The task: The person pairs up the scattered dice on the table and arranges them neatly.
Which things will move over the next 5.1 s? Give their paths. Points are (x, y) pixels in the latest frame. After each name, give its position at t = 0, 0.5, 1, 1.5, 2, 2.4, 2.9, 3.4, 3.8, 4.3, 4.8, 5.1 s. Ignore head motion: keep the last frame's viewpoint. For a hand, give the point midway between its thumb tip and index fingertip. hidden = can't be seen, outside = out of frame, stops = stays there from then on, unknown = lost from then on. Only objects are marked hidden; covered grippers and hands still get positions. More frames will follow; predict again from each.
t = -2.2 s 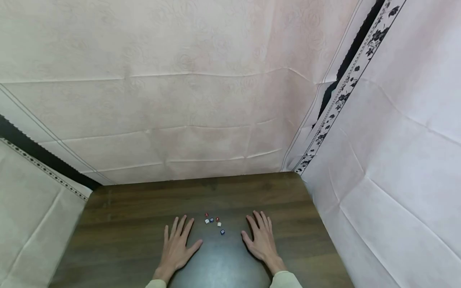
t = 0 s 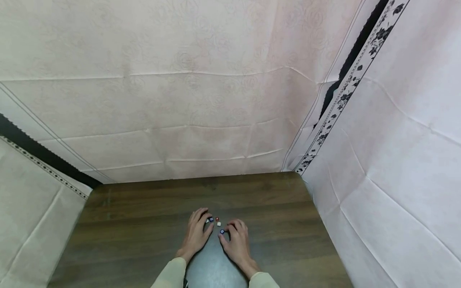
blue die: (222, 232) (223, 231) (226, 236) (224, 245) stops
blue die: (211, 219) (211, 219) (211, 219) (211, 219) (211, 220) (207, 219) (210, 231) (216, 246) stops
left hand: (211, 220) (211, 220) (211, 220) (211, 220) (210, 220) (206, 220) (209, 232) (215, 247) (217, 248) stops
right hand: (220, 233) (221, 232) (225, 237) (222, 246) stops

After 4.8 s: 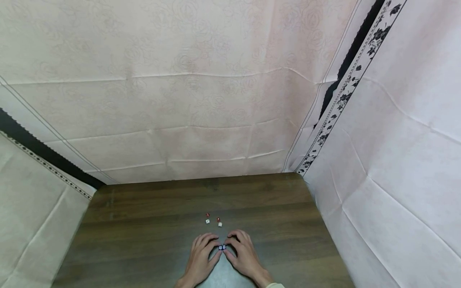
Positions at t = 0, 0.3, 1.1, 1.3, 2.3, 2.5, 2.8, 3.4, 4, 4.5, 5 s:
white die: (220, 224) (220, 224) (220, 224) (220, 224) (220, 224) (220, 225) (221, 226) (223, 233) stops
right hand: (222, 247) (222, 248) (225, 233) (224, 230) (218, 225) (219, 225) (220, 226) (221, 235) stops

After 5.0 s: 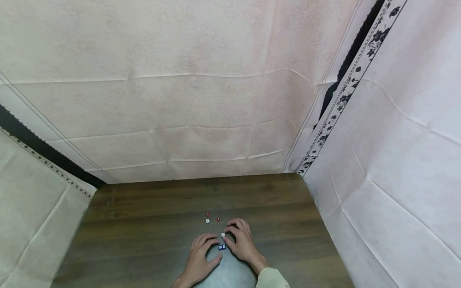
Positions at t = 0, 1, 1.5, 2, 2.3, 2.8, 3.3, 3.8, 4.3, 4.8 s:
white die: (207, 221) (207, 221) (207, 221) (207, 221) (207, 221) (209, 225) (214, 234) (217, 235) stops
left hand: (219, 248) (205, 224) (206, 223) (206, 223) (207, 223) (208, 227) (213, 236) (216, 237) stops

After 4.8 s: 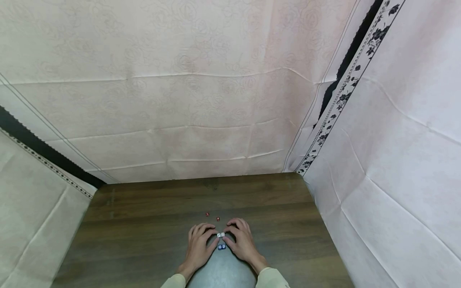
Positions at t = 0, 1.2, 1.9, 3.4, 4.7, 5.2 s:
right hand: (221, 235) (220, 235) (226, 226) (216, 219) (219, 225) (219, 225)

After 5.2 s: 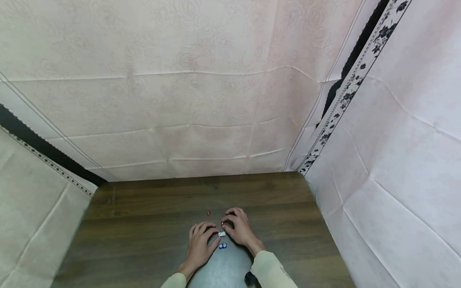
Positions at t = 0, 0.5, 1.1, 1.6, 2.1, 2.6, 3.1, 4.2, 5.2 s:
red die: (208, 213) (208, 213) (208, 213) (208, 213) (208, 213) (208, 213) (209, 213) (219, 223) (220, 223)
left hand: (219, 236) (219, 236) (210, 230) (205, 219) (206, 215) (207, 215) (208, 215) (217, 225) (218, 225)

